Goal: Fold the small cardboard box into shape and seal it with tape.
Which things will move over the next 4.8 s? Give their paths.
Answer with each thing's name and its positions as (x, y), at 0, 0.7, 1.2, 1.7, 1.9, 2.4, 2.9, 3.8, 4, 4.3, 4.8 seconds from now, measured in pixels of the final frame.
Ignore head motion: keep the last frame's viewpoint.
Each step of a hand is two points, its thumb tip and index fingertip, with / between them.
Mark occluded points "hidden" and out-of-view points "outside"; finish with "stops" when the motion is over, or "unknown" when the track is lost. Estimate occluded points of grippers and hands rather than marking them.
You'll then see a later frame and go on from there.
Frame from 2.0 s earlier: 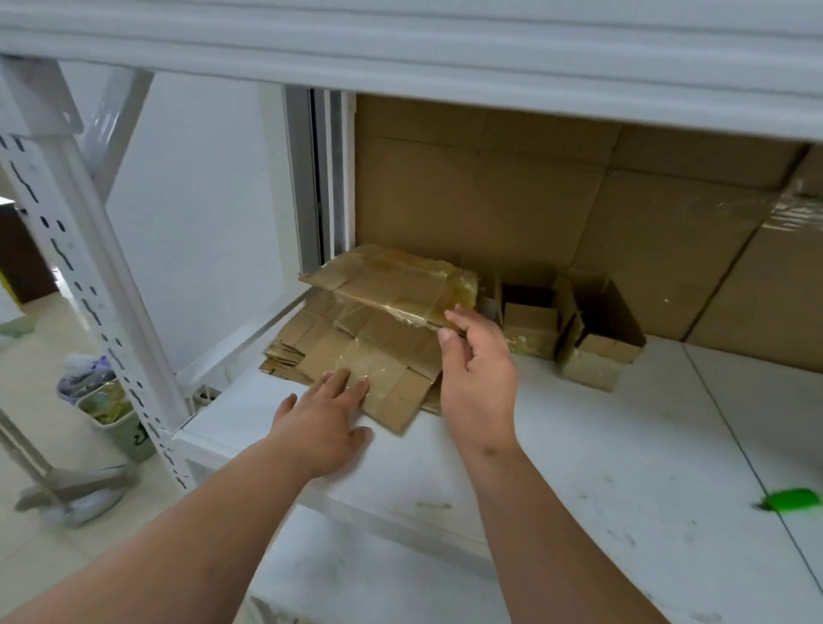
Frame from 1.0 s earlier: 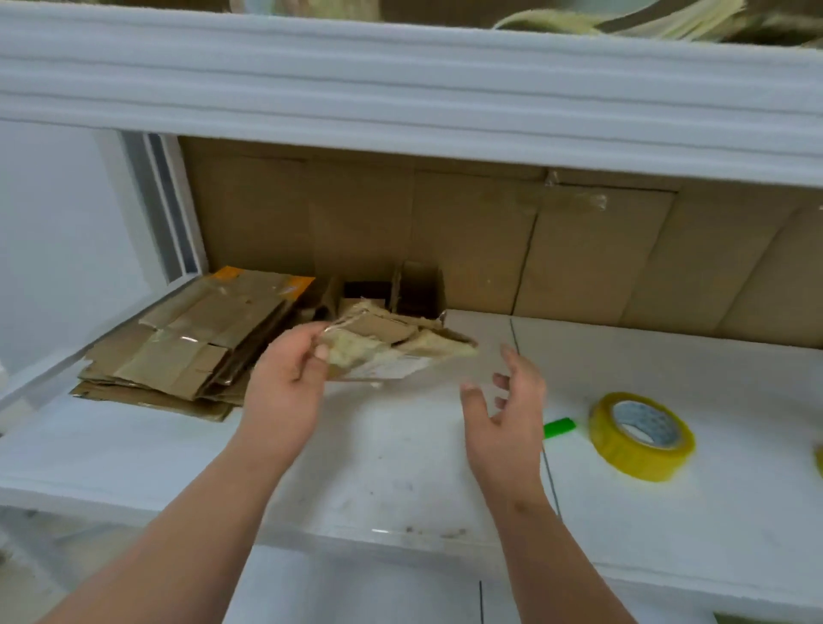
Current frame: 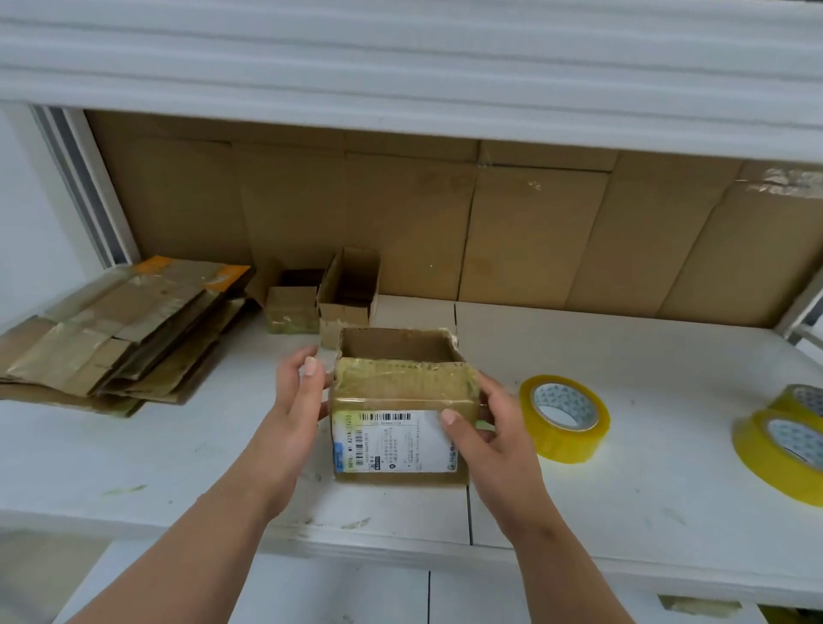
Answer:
small cardboard box with shipping label: (401, 409) (396, 427) (396, 436) (392, 438) (392, 438) (391, 438) (392, 439) (390, 439) (388, 438) (396, 439) (396, 437)
yellow packing tape roll: (563, 418) (563, 418) (563, 418) (563, 418) (563, 418) (563, 418) (563, 418) (563, 418) (563, 418) (560, 409) (528, 372)
green utility knife: (481, 413) (481, 413) (481, 413) (481, 413) (481, 413) (481, 413) (481, 413) (481, 413) (481, 413) (481, 413) (478, 386)
left hand: (311, 353)/(320, 336) (340, 411)/(344, 352) (336, 412)/(352, 385) (312, 414)/(345, 383) (315, 403)/(341, 377) (306, 439)/(311, 383) (315, 430)/(304, 366) (292, 390)/(310, 339) (329, 357)/(345, 343) (347, 365)/(361, 353) (327, 366)/(358, 354)
right hand: (445, 415)/(454, 369) (447, 419)/(476, 358) (444, 427)/(450, 394) (448, 421)/(435, 414) (430, 408)/(436, 423) (429, 414)/(435, 419) (428, 414)/(433, 418) (446, 403)/(434, 393) (459, 396)/(450, 374) (541, 429)/(549, 391) (526, 392)/(532, 367)

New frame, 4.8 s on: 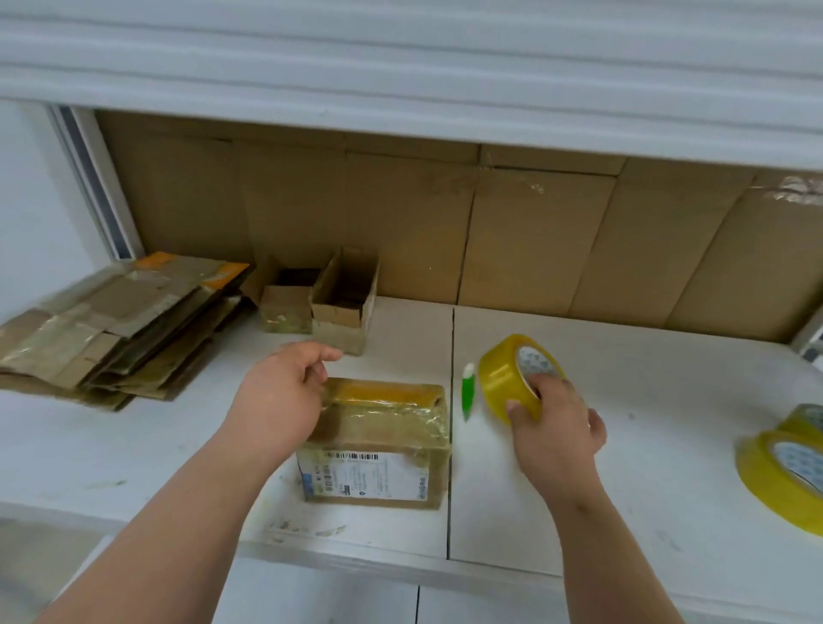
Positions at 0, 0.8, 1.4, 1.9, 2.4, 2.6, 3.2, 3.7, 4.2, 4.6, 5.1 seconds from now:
small cardboard box with shipping label: (375, 443) (378, 444) (378, 444) (378, 444) (378, 444) (378, 444) (378, 444) (378, 444) (378, 444) (376, 441) (340, 415)
yellow packing tape roll: (521, 380) (514, 369) (548, 361) (487, 351) (414, 346) (418, 340) (503, 396) (523, 425) (512, 452) (496, 454) (444, 440)
green utility knife: (468, 392) (472, 428) (476, 474) stops
left hand: (307, 368)/(340, 357) (470, 368)/(474, 336) (488, 359)/(491, 361) (453, 314)/(451, 323) (361, 269)/(362, 282) (329, 275)/(334, 287) (258, 315)/(264, 325) (260, 376)/(268, 377) (276, 417)/(280, 418) (293, 428)/(296, 429) (309, 358)/(295, 368)
right hand: (514, 401)/(522, 376) (503, 397)/(517, 369) (542, 387)/(554, 355) (495, 370)/(490, 347) (431, 374)/(439, 384) (451, 381)/(447, 376) (528, 335)/(503, 342) (490, 363)/(496, 387) (472, 393)/(490, 415) (453, 399)/(465, 408) (412, 387)/(418, 402)

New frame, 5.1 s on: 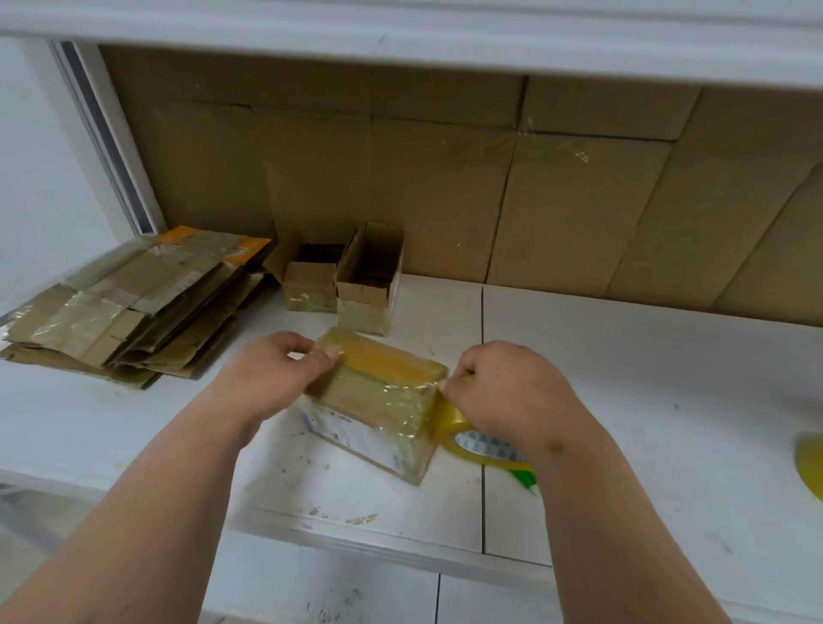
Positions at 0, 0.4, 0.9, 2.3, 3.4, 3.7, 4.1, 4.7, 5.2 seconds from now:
small cardboard box with shipping label: (373, 404) (365, 408) (358, 374) (363, 348) stops
yellow packing tape roll: (482, 432) (457, 454) (439, 460) (403, 484) (397, 472) stops
green utility knife: (525, 479) (525, 479) (525, 479) (525, 479) (407, 387) (385, 384) (397, 383) (440, 424) (434, 432)
left hand: (338, 341)/(323, 351) (353, 347)/(346, 330) (396, 398)/(389, 368) (365, 393)/(340, 414) (365, 385)/(377, 403) (357, 387)/(372, 407) (355, 390)/(367, 410) (358, 394)/(368, 407) (353, 398)/(362, 415)
right hand: (449, 376)/(455, 391) (439, 415)/(429, 405) (429, 418)/(422, 403) (425, 498)/(411, 454) (410, 380)/(391, 377) (397, 371)/(382, 374) (411, 372)/(396, 373) (446, 409)/(440, 398) (376, 371)/(377, 336)

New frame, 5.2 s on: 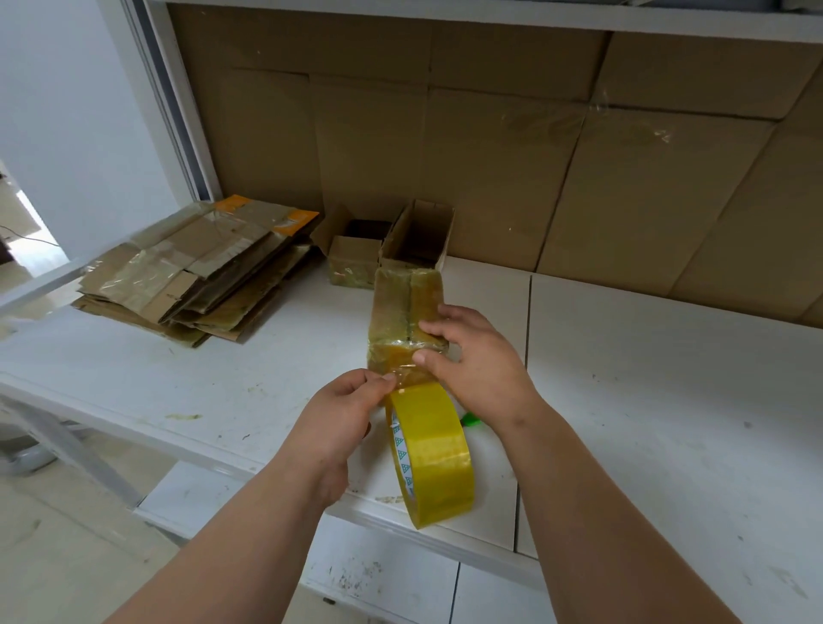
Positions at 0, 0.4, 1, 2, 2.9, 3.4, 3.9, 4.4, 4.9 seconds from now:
yellow packing tape roll: (430, 453) (429, 459) (411, 436) (477, 431) (485, 403) (494, 393) (519, 360) (521, 350) (506, 369)
left hand: (391, 377)/(398, 395) (392, 382)/(396, 395) (370, 356)/(381, 372) (366, 340)/(380, 347) (354, 323)/(365, 322) (401, 322)/(397, 317) (369, 313)/(369, 311) (344, 322)/(349, 323) (348, 342)/(350, 345)
right hand: (415, 352)/(418, 317) (421, 354)/(422, 318) (455, 365)/(444, 397) (460, 396)/(496, 428) (460, 371)/(495, 399) (470, 360)/(502, 385) (551, 345)/(515, 340) (505, 309)/(505, 330) (468, 316)/(492, 342)

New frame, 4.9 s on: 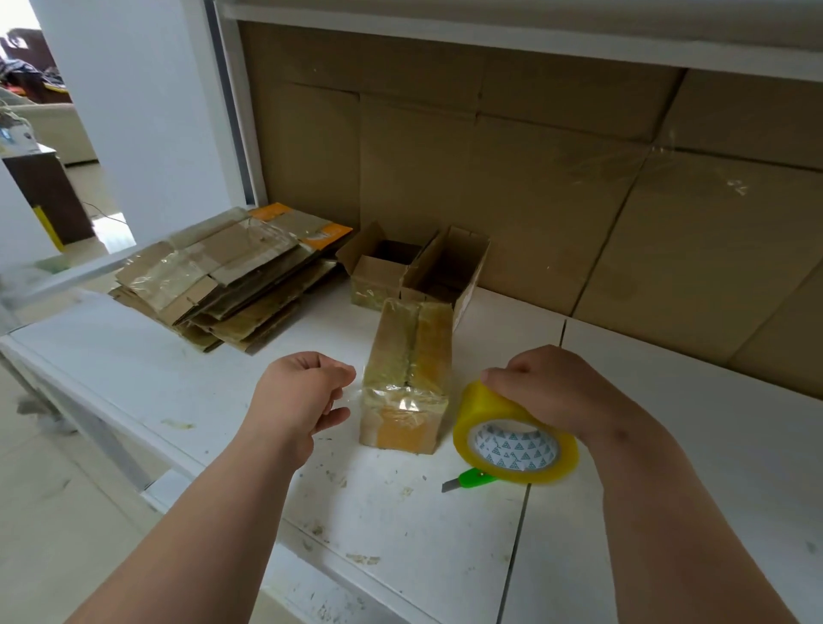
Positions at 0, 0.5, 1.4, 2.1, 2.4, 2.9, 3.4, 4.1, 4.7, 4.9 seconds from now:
small cardboard box with shipping label: (409, 376) (409, 376) (406, 376) (406, 378) (407, 376) (401, 346) (400, 349) (410, 356) (416, 347) (416, 347)
yellow packing tape roll: (514, 434) (493, 434) (480, 440) (474, 447) (486, 443) (403, 446) (388, 444) (386, 472) (392, 472) (392, 474)
green utility knife: (475, 479) (475, 479) (475, 479) (475, 479) (475, 479) (475, 479) (475, 479) (475, 479) (471, 482) (490, 458)
left hand: (349, 374)/(349, 379) (356, 364)/(344, 358) (357, 396)/(379, 364) (388, 385)/(389, 363) (381, 385)/(382, 354) (370, 352)/(359, 310) (365, 358)/(363, 322) (363, 346)/(343, 320) (363, 391)/(372, 402) (366, 397)/(374, 406)
right hand: (480, 367)/(503, 400) (453, 365)/(456, 378) (420, 398)/(458, 384) (410, 390)/(453, 386) (431, 417)/(447, 384) (360, 410)/(393, 363) (397, 442)/(394, 396) (389, 471)/(385, 447) (472, 483)/(457, 456) (485, 456)/(491, 458)

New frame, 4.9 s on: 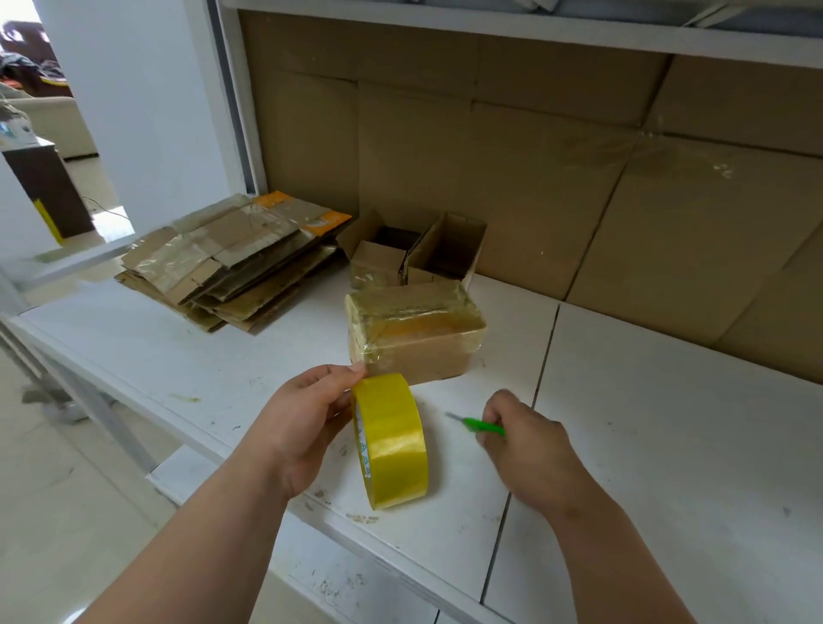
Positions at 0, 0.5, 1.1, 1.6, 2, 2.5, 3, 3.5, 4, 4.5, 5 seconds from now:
yellow packing tape roll: (390, 440) (389, 435) (385, 433) (385, 431) (382, 428) (386, 429) (385, 433) (383, 434) (381, 434) (376, 434) (375, 448)
green utility knife: (482, 426) (405, 354) (380, 343) (369, 343) (384, 341) (382, 345) (412, 342) (430, 331) (397, 339) (439, 357) (465, 412)
right hand: (477, 426)/(483, 427) (412, 354)/(393, 346) (404, 342)/(387, 344) (396, 351)/(384, 359) (404, 349)/(395, 356) (408, 354)/(400, 362) (426, 353)/(417, 355) (436, 345)/(431, 350) (400, 347)/(394, 348) (446, 361)/(436, 363) (445, 333)/(456, 312)

